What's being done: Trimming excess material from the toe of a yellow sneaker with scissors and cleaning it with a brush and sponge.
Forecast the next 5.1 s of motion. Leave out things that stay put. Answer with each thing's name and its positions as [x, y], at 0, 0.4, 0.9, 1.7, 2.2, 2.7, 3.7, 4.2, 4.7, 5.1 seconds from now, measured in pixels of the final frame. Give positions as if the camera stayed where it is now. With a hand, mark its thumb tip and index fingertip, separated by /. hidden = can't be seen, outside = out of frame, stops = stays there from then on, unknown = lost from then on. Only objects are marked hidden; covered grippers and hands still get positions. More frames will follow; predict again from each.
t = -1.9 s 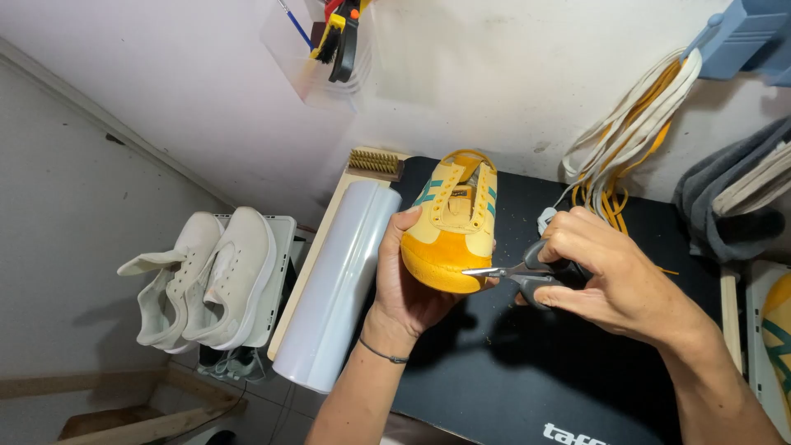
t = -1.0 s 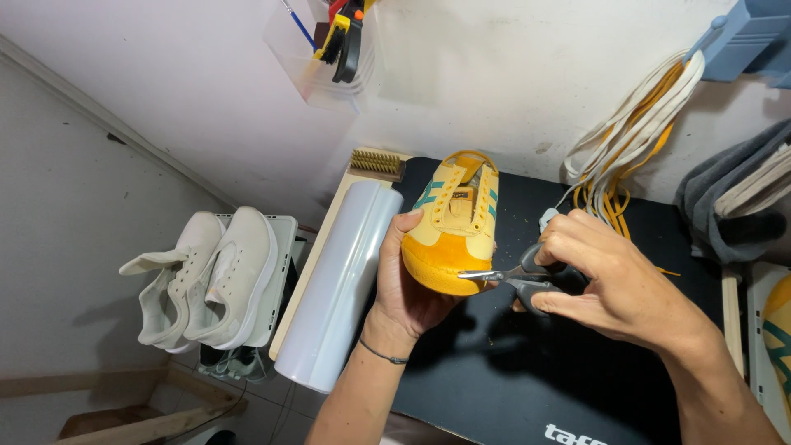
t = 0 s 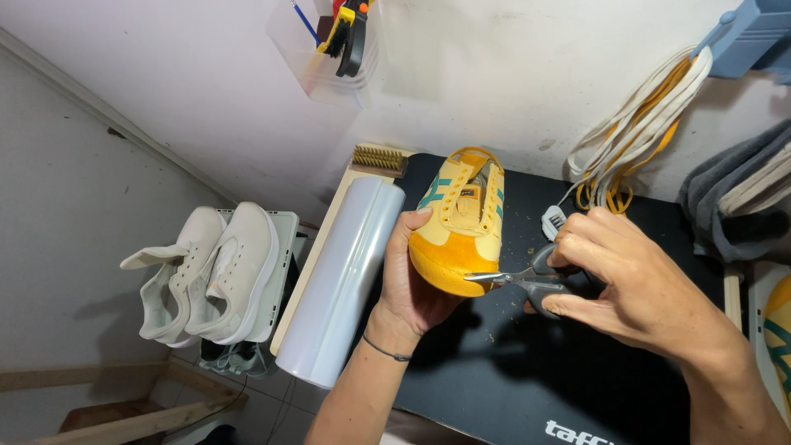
yellow sneaker with green stripes: [460, 222] [460, 221] [463, 221] [466, 221] [470, 221] [472, 221] [473, 219] [471, 224] [454, 220] [443, 219]
grey-handled scissors: [525, 279] [528, 280] [537, 282] [542, 284] [556, 292] [551, 297] [603, 313] [587, 387] [583, 376] [581, 363]
left hand: [429, 213]/[471, 197] [430, 214]/[469, 198] [436, 215]/[469, 198] [439, 213]/[471, 201] [443, 217]/[474, 198] [449, 220]/[477, 201] [458, 234]/[477, 206] [488, 252]/[482, 216] [469, 252]/[456, 212] [448, 255]/[439, 210]
right hand: [536, 304]/[562, 279] [541, 311]/[567, 283] [551, 309]/[577, 284] [553, 312]/[581, 288] [567, 322]/[594, 299] [563, 327]/[589, 301] [571, 342]/[578, 306] [551, 389]/[549, 352] [553, 368]/[551, 353] [558, 359]/[543, 337]

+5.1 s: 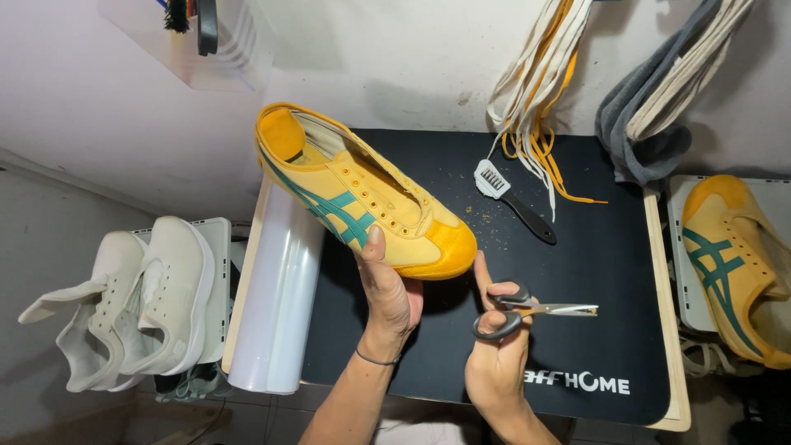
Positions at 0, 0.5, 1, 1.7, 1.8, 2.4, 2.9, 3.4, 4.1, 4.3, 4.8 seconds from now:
grey-handled scissors: [523, 311] [530, 339] [512, 342] [518, 280] [516, 278] [506, 265] [502, 266] [504, 265] [501, 264] stops
left hand: [371, 234]/[361, 187] [369, 235]/[359, 192] [364, 236]/[353, 198] [377, 236]/[340, 202] [380, 235]/[330, 204] [392, 222]/[327, 202] [399, 222]/[332, 201] [400, 221]/[332, 196] [405, 221]/[329, 199] stops
right hand: [499, 314]/[486, 293] [495, 342]/[501, 307] [477, 349]/[475, 308] [519, 297]/[548, 279] [520, 295]/[548, 274] [513, 286]/[537, 261] [515, 282]/[538, 261] [516, 281]/[537, 256] [514, 270]/[539, 257] stops

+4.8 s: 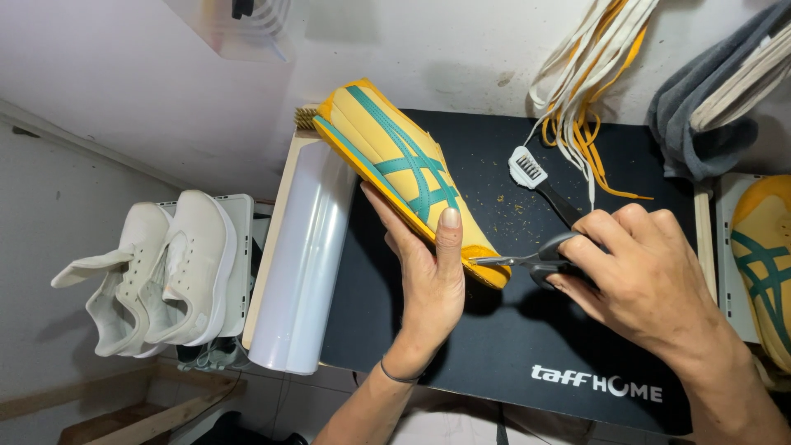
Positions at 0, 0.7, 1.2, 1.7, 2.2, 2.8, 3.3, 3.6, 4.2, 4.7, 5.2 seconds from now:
yellow sneaker with green stripes: [404, 179] [403, 179] [404, 179] [405, 179] [406, 178] [405, 180] [406, 179] [407, 180] [432, 193] [421, 219] [417, 230]
grey-handled scissors: [534, 261] [537, 263] [531, 261] [539, 261] [528, 263] [526, 263] [525, 264] [525, 262] [560, 243] [563, 239] [566, 251]
left hand: [448, 212]/[364, 183] [445, 210]/[362, 182] [448, 210]/[363, 182] [448, 211]/[364, 181] [448, 211]/[364, 181] [450, 211]/[363, 184] [451, 211]/[364, 184] [450, 210]/[363, 185] [423, 213]/[401, 170] [395, 246]/[398, 218] [385, 267]/[371, 233]
right hand: [549, 270]/[578, 255] [548, 277]/[580, 258] [541, 269]/[574, 257] [542, 278]/[575, 255] [537, 273]/[572, 259] [533, 275]/[566, 262] [534, 273]/[570, 264] [538, 270]/[570, 262] [563, 267]/[596, 248] [568, 270]/[603, 232] [573, 287]/[609, 240]

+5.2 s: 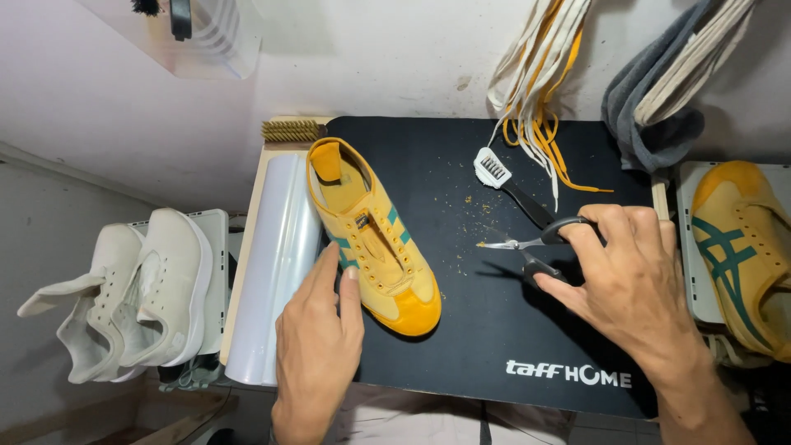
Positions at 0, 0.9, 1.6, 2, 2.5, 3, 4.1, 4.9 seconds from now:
yellow sneaker with green stripes: [373, 237] [377, 246] [377, 246] [371, 245] [374, 239] [386, 232] [378, 225] [363, 221]
grey-handled scissors: [529, 247] [542, 247] [556, 245] [473, 315] [476, 282] [520, 264] [498, 368] [492, 368]
left hand: [349, 275]/[336, 242] [474, 216]/[489, 166] [364, 209]/[368, 156] [367, 233]/[334, 196] [381, 240]/[309, 210] [364, 220]/[367, 198] [397, 255]/[386, 207] [403, 279]/[397, 224]
right hand: [538, 282]/[567, 235] [551, 286]/[581, 239] [535, 267]/[538, 249] [449, 337]/[418, 276] [452, 295]/[443, 275] [514, 276]/[470, 265] [463, 388]/[445, 335] [507, 388]/[483, 415]

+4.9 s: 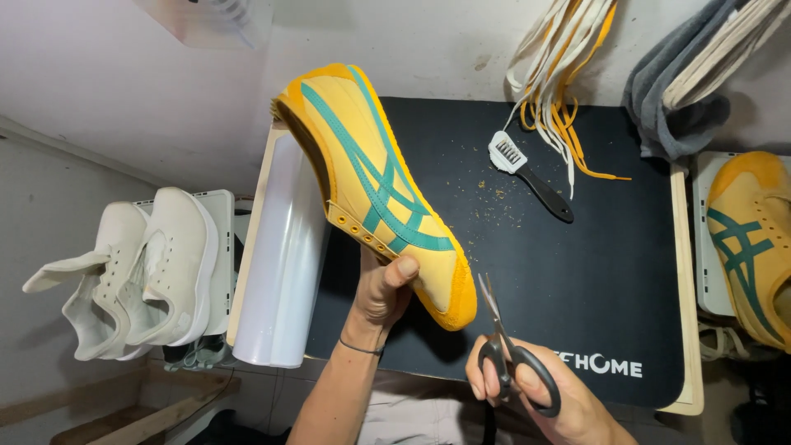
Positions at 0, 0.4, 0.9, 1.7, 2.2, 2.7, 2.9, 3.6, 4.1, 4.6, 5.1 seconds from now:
yellow sneaker with green stripes: [377, 195] [372, 195] [360, 200] [344, 197] [382, 195] [367, 202] [366, 203] [368, 203] [370, 208] [375, 206] [371, 201]
grey-handled scissors: [506, 349] [488, 347] [476, 331] [480, 325] [538, 275] [523, 274] [518, 282] [514, 285] [512, 262] [497, 274] [507, 242]
left hand: [414, 258]/[408, 203] [415, 259]/[397, 200] [419, 269]/[377, 198] [417, 277]/[384, 210] [404, 263]/[396, 204] [379, 253]/[389, 208] [380, 253]/[393, 210] [383, 255]/[393, 210] [378, 240]/[390, 203] [377, 231]/[398, 199] [373, 227]/[399, 191]
right hand: [522, 368]/[494, 395] [496, 367]/[477, 387] [458, 348]/[497, 360] [472, 341]/[504, 364] [520, 306]/[549, 296] [535, 294]/[543, 273] [535, 297]/[528, 267] [507, 311]/[559, 316] [510, 274]/[540, 298] [516, 294]/[506, 273] [493, 277]/[508, 232]

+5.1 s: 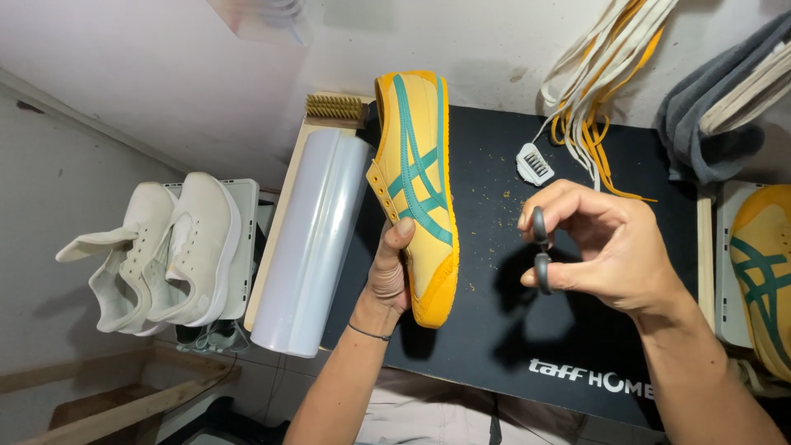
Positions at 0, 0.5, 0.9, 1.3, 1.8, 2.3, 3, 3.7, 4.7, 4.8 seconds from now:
grey-handled scissors: [541, 250] [572, 220] [509, 211] [492, 212] [488, 205] [483, 206] [481, 208] [483, 209] stops
left hand: [410, 224]/[434, 192] [416, 224]/[437, 192] [438, 225]/[429, 183] [436, 226]/[420, 182] [433, 223]/[418, 180] [435, 225]/[419, 181] stops
right hand: [524, 283]/[544, 240] [659, 189]/[566, 175] [499, 153]/[503, 201] [489, 152]/[507, 196] [488, 147]/[503, 190] [486, 150]/[498, 188] [479, 154]/[496, 191] [480, 161]/[494, 192] [489, 149]/[497, 190] [489, 149]/[499, 191]

